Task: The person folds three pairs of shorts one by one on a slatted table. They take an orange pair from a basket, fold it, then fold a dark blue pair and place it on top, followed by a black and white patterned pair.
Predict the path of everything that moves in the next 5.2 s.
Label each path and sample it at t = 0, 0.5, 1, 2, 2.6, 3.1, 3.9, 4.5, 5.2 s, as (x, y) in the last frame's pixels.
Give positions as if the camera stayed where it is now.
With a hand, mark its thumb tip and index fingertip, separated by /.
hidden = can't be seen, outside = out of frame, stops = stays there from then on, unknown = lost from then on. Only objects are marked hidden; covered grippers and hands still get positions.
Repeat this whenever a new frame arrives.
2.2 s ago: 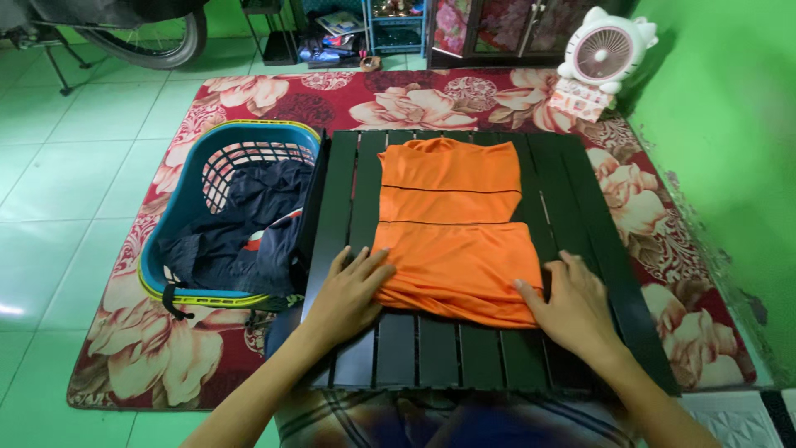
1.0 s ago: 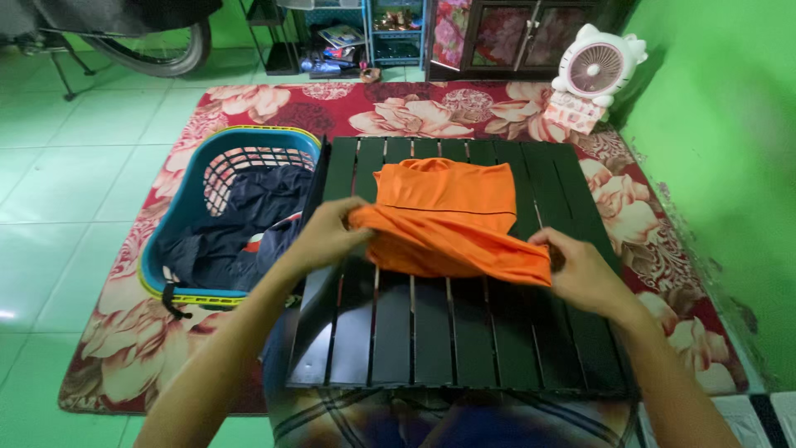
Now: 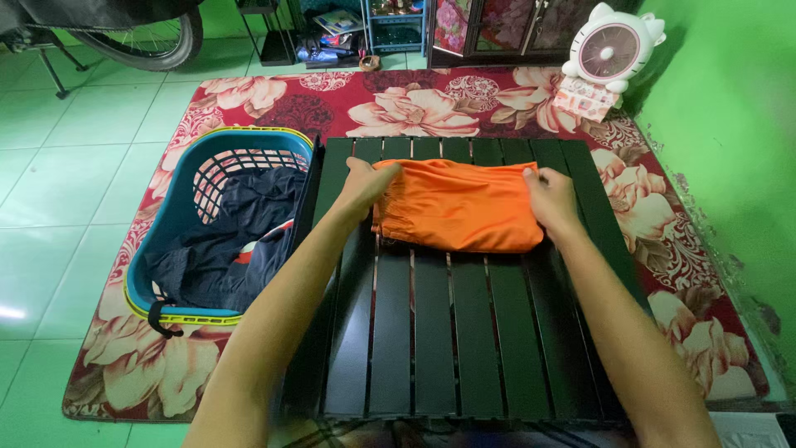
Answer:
orange shorts: (458, 205) (455, 203) (447, 207) (444, 203) (445, 203) (445, 205) (450, 209) (449, 230) (428, 238)
left hand: (397, 165)/(359, 168) (399, 168)/(377, 158) (440, 228)/(412, 170) (400, 167)/(390, 187) (399, 158)/(378, 172) (415, 210)/(376, 195) (414, 225)/(381, 213) (412, 181)/(380, 163) (450, 172)/(432, 153)
right hand: (528, 168)/(531, 188) (507, 166)/(512, 163) (458, 190)/(464, 164) (456, 196)/(464, 167) (456, 195)/(465, 166) (456, 198)/(465, 169) (387, 193)/(394, 172) (479, 201)/(489, 180) (470, 271)/(476, 280)

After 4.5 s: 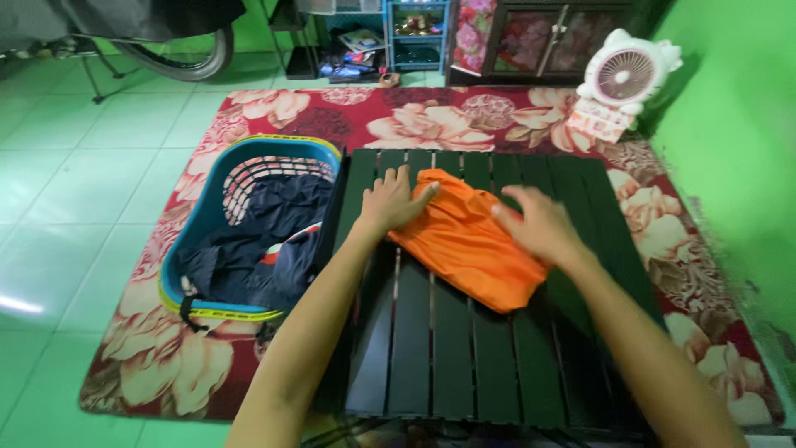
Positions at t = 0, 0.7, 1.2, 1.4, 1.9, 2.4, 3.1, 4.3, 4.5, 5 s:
orange shorts: (468, 239) (447, 246) (442, 244) (443, 244) (443, 244) (439, 245) (445, 251) stops
left hand: (435, 191)/(404, 173) (470, 184)/(454, 166) (487, 227)/(464, 222) (476, 214)/(461, 217) (482, 220)/(472, 220) (479, 250)/(475, 214) (402, 184)/(395, 184) (454, 206)/(451, 185) (461, 208)/(458, 177) (483, 221)/(486, 194)
right hand: (498, 212)/(508, 193) (487, 279)/(492, 288) (483, 260)/(483, 243) (488, 253)/(491, 226) (490, 258)/(488, 235) (490, 240)/(496, 225) (462, 174)/(471, 176) (452, 229)/(465, 193) (462, 234)/(498, 199) (475, 237)/(506, 207)

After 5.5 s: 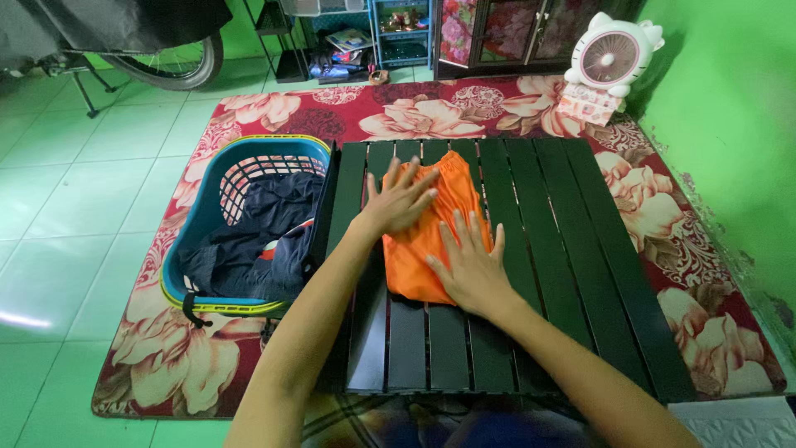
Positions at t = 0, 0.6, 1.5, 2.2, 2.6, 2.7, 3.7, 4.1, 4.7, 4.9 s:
orange shorts: (432, 230) (448, 224) (584, 180) (581, 178) (567, 177) (569, 174) (577, 184) (572, 182) (576, 179) (577, 185)
left hand: (430, 196)/(431, 169) (427, 190)/(413, 166) (549, 160)/(532, 135) (577, 210)/(551, 167) (574, 208)/(546, 163) (573, 206)/(546, 163) (567, 239)/(549, 201) (595, 187)/(591, 162) (600, 176)/(587, 147) (594, 160)/(585, 138)
right hand: (430, 260)/(445, 220) (455, 299)/(430, 262) (580, 258)/(566, 216) (570, 158)/(573, 135) (543, 159)/(550, 133) (552, 149)/(557, 126) (612, 220)/(621, 225) (608, 218)/(623, 215) (605, 217)/(620, 218) (610, 224)/(635, 214)

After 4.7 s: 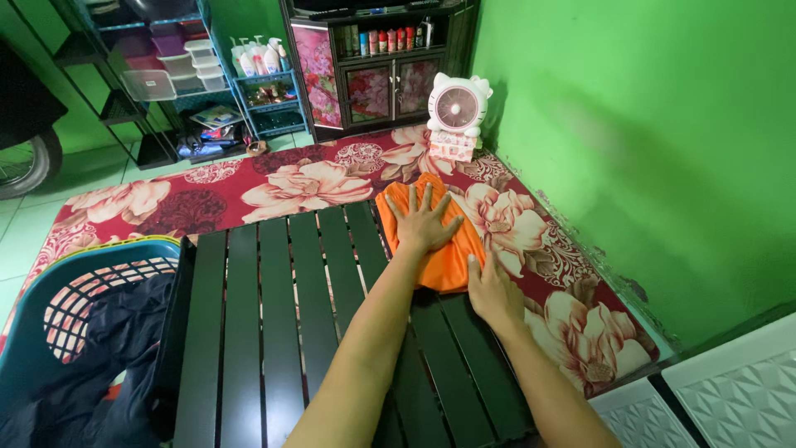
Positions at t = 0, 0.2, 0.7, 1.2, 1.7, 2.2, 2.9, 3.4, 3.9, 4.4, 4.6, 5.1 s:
orange shorts: (432, 234) (433, 240) (417, 251) stops
dark blue shorts with red and white stripe: (97, 367) (97, 367) (97, 367) (128, 361) (118, 362) (75, 393) (87, 327) (187, 278) (302, 324) (319, 261) (268, 159) (286, 238)
left hand: (461, 220)/(447, 194) (451, 208)/(441, 188) (265, 279)/(248, 254) (122, 393)/(92, 385) (79, 396)/(31, 407) (67, 391)/(77, 379) outside outside (136, 302)/(141, 294) (144, 170)/(142, 176) (8, 68)/(2, 66) (150, 280)/(149, 274)
right hand: (472, 259)/(488, 254) (478, 265)/(499, 248) (415, 277)/(425, 238) (260, 287)/(266, 243) outside/(105, 420) (109, 385)/(114, 377) (243, 210)/(200, 201) (372, 142)/(353, 120) (381, 231)/(385, 220) (427, 143)/(416, 125) (441, 53)/(432, 40) (411, 216)/(402, 204)

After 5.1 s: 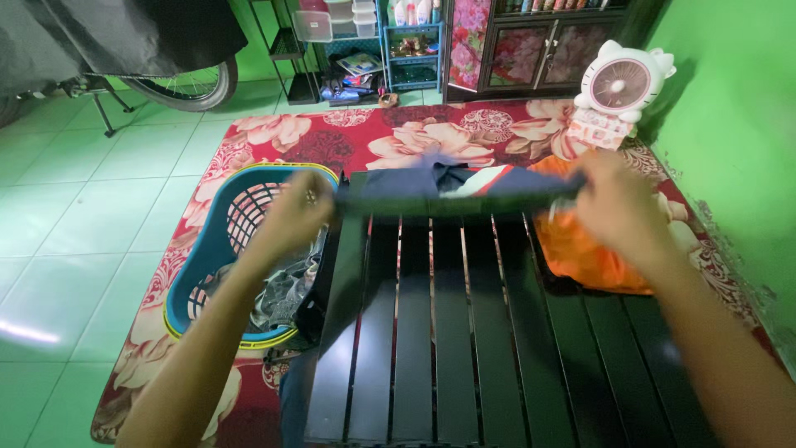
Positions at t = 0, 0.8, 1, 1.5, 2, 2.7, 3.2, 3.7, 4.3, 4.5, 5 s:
dark blue shorts with red and white stripe: (454, 187) (439, 238) (440, 239) (438, 266) (442, 298) (445, 306) (449, 272) (450, 231) stops
left hand: (328, 199)/(326, 194) (347, 299)/(343, 280) (346, 300)/(345, 277) (336, 353)/(339, 330) (316, 421)/(330, 392) (336, 376)/(328, 348) (342, 252)/(343, 242) (359, 181)/(346, 176) (422, 194)/(414, 174) (414, 194)/(407, 183) (409, 201)/(405, 178)
right hand: (585, 190)/(576, 175) (536, 301)/(533, 283) (534, 301)/(531, 282) (547, 346)/(541, 328) (576, 422)/(565, 399) (588, 398)/(568, 350) (554, 237)/(558, 233) (513, 159)/(527, 151) (454, 195)/(457, 172) (463, 190)/(463, 176) (465, 204)/(469, 176)

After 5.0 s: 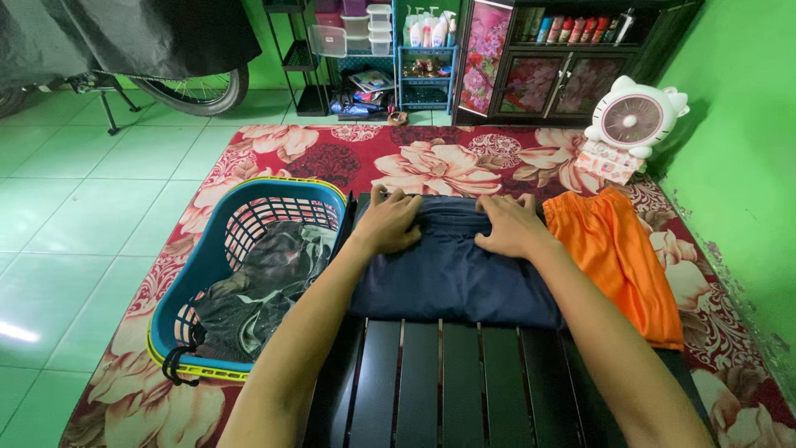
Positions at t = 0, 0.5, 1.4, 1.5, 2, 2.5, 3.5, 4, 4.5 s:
left hand: (417, 231)/(415, 207) (419, 219)/(392, 205) (441, 247)/(436, 215) (442, 247)/(435, 215) (400, 222)/(360, 206) (379, 200)/(358, 195) (465, 213)/(449, 196) (470, 213)/(446, 199) (458, 211)/(435, 209)
right hand: (476, 239)/(481, 209) (508, 224)/(515, 209) (455, 238)/(460, 209) (455, 237)/(460, 209) (454, 238)/(459, 209) (454, 238)/(459, 211) (465, 234)/(479, 206) stops

